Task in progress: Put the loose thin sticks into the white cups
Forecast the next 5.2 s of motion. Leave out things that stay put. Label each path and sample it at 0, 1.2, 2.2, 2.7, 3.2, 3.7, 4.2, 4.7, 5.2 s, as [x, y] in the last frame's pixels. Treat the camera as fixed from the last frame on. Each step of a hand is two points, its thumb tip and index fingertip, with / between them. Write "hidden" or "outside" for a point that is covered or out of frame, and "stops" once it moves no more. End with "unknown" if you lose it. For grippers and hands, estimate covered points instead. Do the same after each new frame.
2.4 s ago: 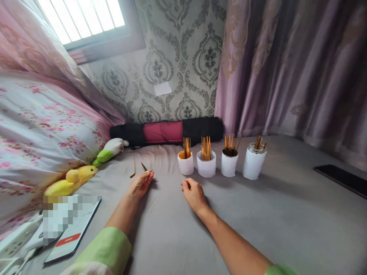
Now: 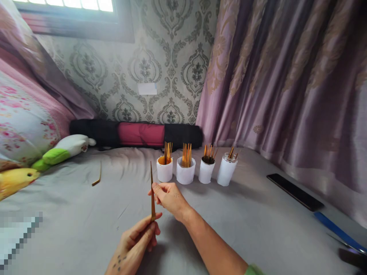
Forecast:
thin golden stick: [153, 194] [158, 196] [162, 195] [160, 193] [168, 178] [179, 150] [176, 143] [170, 145] [165, 150]
left hand: [158, 227]/[162, 216] [155, 227]/[158, 216] [152, 221]/[156, 214] [149, 219]/[152, 212] [141, 211]/[149, 209] [140, 210]/[141, 210] stops
right hand: [153, 182]/[147, 197] [156, 187]/[153, 195] [171, 168]/[170, 169] [170, 164]/[176, 162] [179, 151]/[183, 153] [191, 128]/[193, 129] [188, 122]/[188, 123] [176, 124]/[177, 126] [166, 135]/[167, 136]

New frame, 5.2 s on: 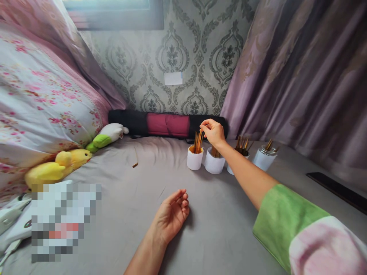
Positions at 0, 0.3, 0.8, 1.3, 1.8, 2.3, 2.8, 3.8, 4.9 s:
right hand: [201, 125]/[201, 127] [198, 131]/[198, 132] [197, 133]/[197, 133] [201, 133]/[200, 133] [205, 133]/[204, 135] [205, 125]/[204, 135] [209, 123]/[205, 134] [217, 125]/[211, 130] [195, 172]/[191, 178]

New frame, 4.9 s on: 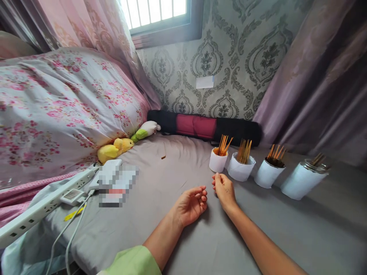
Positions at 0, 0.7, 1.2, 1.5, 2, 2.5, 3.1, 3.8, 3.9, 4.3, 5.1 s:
thin golden stick: [165, 152] [165, 152] [165, 152] [165, 152] [165, 152] [165, 152] [166, 151] [167, 151] [167, 151] [167, 151] [175, 156]
left hand: [203, 190]/[204, 188] [205, 192]/[207, 189] [201, 188]/[203, 186] [196, 179]/[197, 178] [182, 160]/[183, 163] unknown

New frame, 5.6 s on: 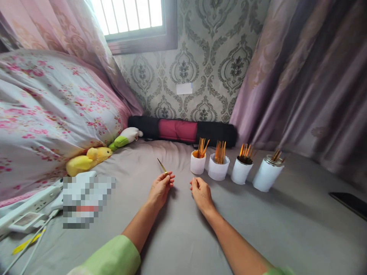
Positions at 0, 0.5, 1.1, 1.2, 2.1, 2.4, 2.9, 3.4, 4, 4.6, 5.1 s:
thin golden stick: [163, 169] [174, 175] [182, 176] [182, 177] [187, 178] [187, 179] [189, 179] [188, 177] [191, 172] [211, 144] [208, 137]
left hand: [171, 177]/[172, 173] [182, 191]/[182, 184] [190, 198]/[192, 193] [191, 199]/[192, 194] [193, 203]/[196, 201] [188, 199]/[190, 196] [187, 199]/[190, 195] [186, 198]/[189, 195] [183, 195]/[185, 195] [180, 193]/[182, 192] [180, 193]/[182, 192]
right hand: [193, 178]/[190, 185] [193, 178]/[190, 185] [188, 176]/[185, 183] [187, 175]/[184, 183] [187, 181]/[186, 184] [187, 180]/[186, 182] [192, 170]/[192, 174] [197, 158]/[200, 153] [202, 149]/[206, 145] [222, 124]/[226, 121] [216, 121]/[218, 117]

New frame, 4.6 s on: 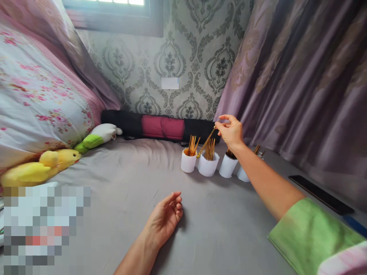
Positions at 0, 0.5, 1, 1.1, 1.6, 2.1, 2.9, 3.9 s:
thin golden stick: [206, 141] [203, 135] [198, 139] [198, 140] [193, 144] [193, 146] hidden hidden
left hand: [177, 195]/[179, 194] [176, 195]/[178, 194] [177, 194]/[178, 193] [176, 194]/[178, 193] [176, 193]/[179, 193] [176, 194]/[178, 193] [176, 196]/[176, 193] [199, 208]/[201, 205]
right hand: [216, 122]/[218, 118] [210, 118]/[211, 115] [202, 124]/[202, 122] [200, 126]/[200, 123] [195, 134]/[194, 131] [194, 137]/[192, 137] [198, 135]/[197, 135] [245, 158]/[239, 161]

